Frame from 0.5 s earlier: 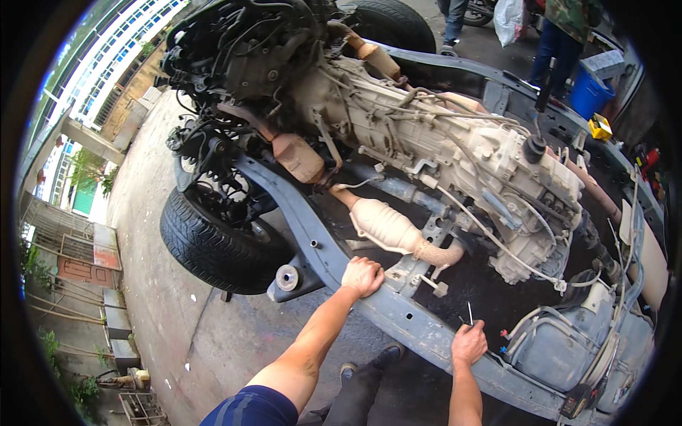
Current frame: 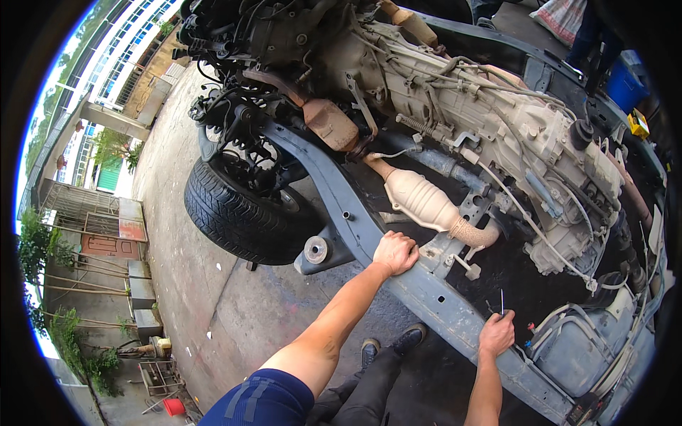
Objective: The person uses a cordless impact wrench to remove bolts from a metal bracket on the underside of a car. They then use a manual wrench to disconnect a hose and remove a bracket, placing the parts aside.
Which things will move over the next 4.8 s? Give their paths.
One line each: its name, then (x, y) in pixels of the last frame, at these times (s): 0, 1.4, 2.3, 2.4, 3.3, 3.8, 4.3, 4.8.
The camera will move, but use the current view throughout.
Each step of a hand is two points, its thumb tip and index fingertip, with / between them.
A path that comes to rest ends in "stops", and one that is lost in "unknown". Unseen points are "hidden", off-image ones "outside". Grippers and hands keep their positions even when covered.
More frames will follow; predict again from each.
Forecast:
thin metal screwdriver: (502, 304) (503, 304) (503, 296) (501, 302) (574, 370) hidden hidden hidden
left hand: (416, 249)/(408, 253) (352, 159)/(340, 147) (316, 381)/(319, 375) (306, 381)/(310, 376) (347, 413)/(349, 406) outside outside outside
right hand: (502, 315)/(506, 316) (502, 316)/(507, 317) (497, 313)/(502, 311) (496, 316)/(502, 312) (565, 380)/(568, 380) (566, 370)/(574, 368) outside/(460, 410) (425, 358)/(417, 305)

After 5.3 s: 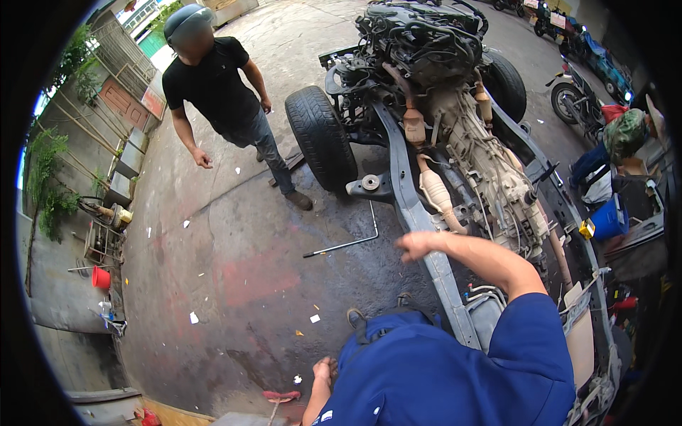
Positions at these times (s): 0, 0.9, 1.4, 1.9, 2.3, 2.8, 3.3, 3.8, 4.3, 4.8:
left hand: (329, 357)/(330, 357) (324, 314)/(324, 313) (316, 342)/(316, 344) (338, 313)/(338, 313) (334, 330)/(332, 331) (338, 326)/(337, 325) (337, 330)/(332, 329) (420, 191)/(419, 179) (398, 183)/(398, 168) (411, 197)/(410, 188)
right hand: (405, 260)/(399, 247) (405, 322)/(408, 321) (405, 322)/(408, 322) (407, 325)/(409, 324) (407, 334)/(407, 334) (407, 332)/(406, 330) (430, 301)/(431, 292) (429, 325)/(428, 319) (434, 315)/(433, 308) (439, 316)/(440, 311)

